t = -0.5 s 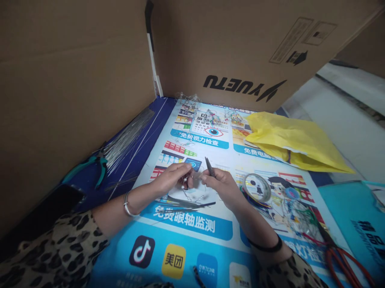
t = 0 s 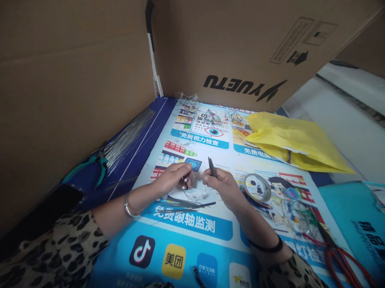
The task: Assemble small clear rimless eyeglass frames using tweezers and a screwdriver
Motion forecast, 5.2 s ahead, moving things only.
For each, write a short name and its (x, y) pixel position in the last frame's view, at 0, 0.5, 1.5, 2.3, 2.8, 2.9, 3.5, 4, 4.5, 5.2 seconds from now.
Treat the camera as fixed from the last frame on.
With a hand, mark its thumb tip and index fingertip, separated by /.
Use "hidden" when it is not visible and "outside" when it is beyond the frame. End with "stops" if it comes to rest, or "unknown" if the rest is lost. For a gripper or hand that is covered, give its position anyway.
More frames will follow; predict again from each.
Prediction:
black needle-nose pliers: (213, 169) (212, 169) (209, 177) (208, 178) (209, 180) (209, 180) (208, 177) (209, 177) (207, 178) (204, 179)
small silver wire frame: (197, 175) (197, 175) (194, 169) (194, 170) (194, 173) (194, 173) (194, 173) (195, 172) (194, 170) (183, 165)
left hand: (192, 165)/(193, 178) (194, 168)/(193, 179) (194, 168)/(192, 173) (194, 167)/(190, 173) (193, 168)/(191, 174) (193, 168)/(191, 174) (193, 169)/(190, 174) (193, 172)/(190, 177) (194, 170)/(191, 175) (186, 158)/(184, 165)
right hand: (204, 177)/(203, 177) (204, 176)/(202, 177) (207, 181)/(211, 189) (205, 183)/(212, 190) (207, 183)/(211, 187) (208, 182)/(211, 186) (213, 180)/(212, 181) (207, 179)/(210, 182) (208, 180)/(209, 182) (202, 182)/(203, 181)

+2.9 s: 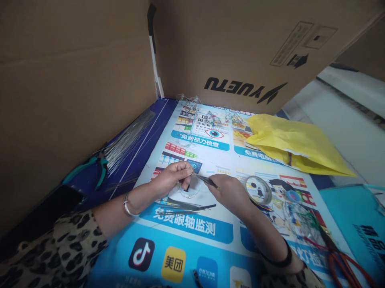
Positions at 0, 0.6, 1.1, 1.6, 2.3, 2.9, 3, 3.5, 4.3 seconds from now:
small silver wire frame: (194, 174) (195, 174) (195, 174) (194, 171) (183, 166) (186, 169) (189, 170) (194, 174) (194, 175)
left hand: (194, 170)/(191, 175) (194, 170)/(190, 176) (194, 173)/(191, 178) (194, 172)/(191, 177) (186, 159)/(184, 166) (187, 162)/(186, 169) (190, 165)/(189, 172) (192, 168)/(188, 177) (192, 166)/(190, 173)
right hand: (209, 184)/(212, 187) (213, 182)/(213, 183) (208, 181)/(211, 183) (208, 182)/(209, 183) (202, 183)/(203, 183) (205, 183)/(204, 180) (206, 182)/(204, 181) (207, 181)/(207, 181) (206, 184)/(206, 184)

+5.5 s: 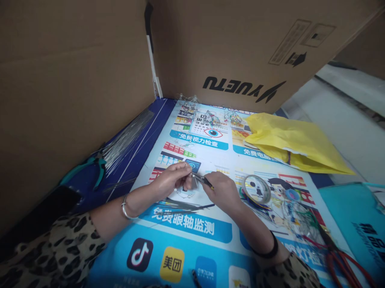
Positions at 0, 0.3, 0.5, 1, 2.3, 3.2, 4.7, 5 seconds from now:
left hand: (192, 168)/(190, 176) (192, 168)/(191, 176) (193, 168)/(190, 176) (194, 169)/(191, 176) (193, 169)/(194, 177) (193, 174)/(193, 175) (190, 176)/(194, 176) (187, 174)/(189, 172)
right hand: (205, 183)/(206, 184) (205, 183)/(206, 184) (205, 181)/(206, 182) (204, 182)/(205, 182) (204, 183)/(206, 187) (206, 185)/(209, 191) (206, 185)/(209, 182) (206, 186)/(211, 184)

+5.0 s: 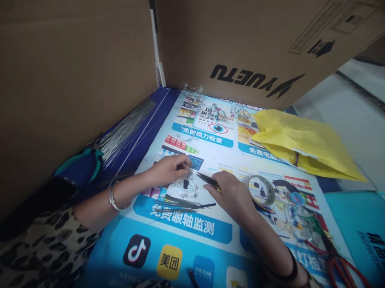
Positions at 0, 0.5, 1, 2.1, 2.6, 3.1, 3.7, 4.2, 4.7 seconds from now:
black needle-nose pliers: (211, 181) (209, 182) (209, 181) (206, 169) (211, 170) (210, 177) (212, 174) (216, 169) (216, 173)
small silver wire frame: (190, 169) (189, 174) (192, 173) (194, 171) (199, 172) (196, 172) (195, 171) (202, 176) (203, 186)
left hand: (188, 171)/(190, 170) (185, 177)/(185, 179) (181, 175)/(185, 177) (190, 178)/(194, 170) (197, 170)/(195, 175) (196, 166)/(191, 173) (195, 163)/(188, 170) (200, 174)/(194, 181) (205, 184)/(204, 190)
right hand: (208, 185)/(213, 183) (209, 186)/(213, 185) (208, 183)/(210, 182) (201, 173)/(203, 177) (204, 174)/(203, 174) (201, 184)/(203, 182) (202, 183)/(205, 178) (207, 175)/(206, 172) (208, 180)/(209, 182)

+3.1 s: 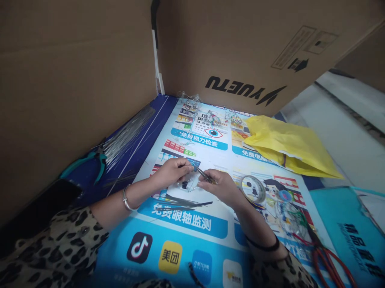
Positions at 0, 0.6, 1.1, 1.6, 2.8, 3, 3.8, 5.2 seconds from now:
black needle-nose pliers: (207, 178) (209, 174) (211, 169) (212, 173) (205, 180) (208, 178) stops
small silver wire frame: (194, 173) (193, 171) (199, 177) (201, 185) (197, 184) (198, 183) (198, 183) (196, 176)
left hand: (194, 168)/(189, 174) (193, 164)/(187, 171) (198, 174)/(192, 181) (202, 182)/(201, 188) (194, 187)/(192, 190) (198, 185)/(196, 189) (200, 183)/(194, 189) (194, 174)/(191, 182)
right hand: (199, 184)/(200, 182) (200, 183)/(202, 178) (204, 176)/(203, 172) (205, 180)/(206, 182) (201, 182)/(203, 186) (202, 179)/(204, 183) stops

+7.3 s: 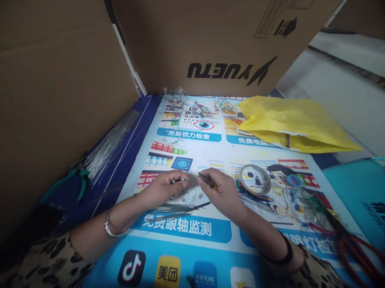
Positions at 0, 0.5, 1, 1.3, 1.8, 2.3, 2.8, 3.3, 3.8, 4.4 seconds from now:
black needle-nose pliers: (208, 181) (202, 183) stops
right hand: (201, 181)/(199, 181) (208, 184)/(208, 184) (207, 184)/(208, 186) (207, 184)/(207, 186) (205, 187)/(206, 187) (208, 185)/(207, 185) stops

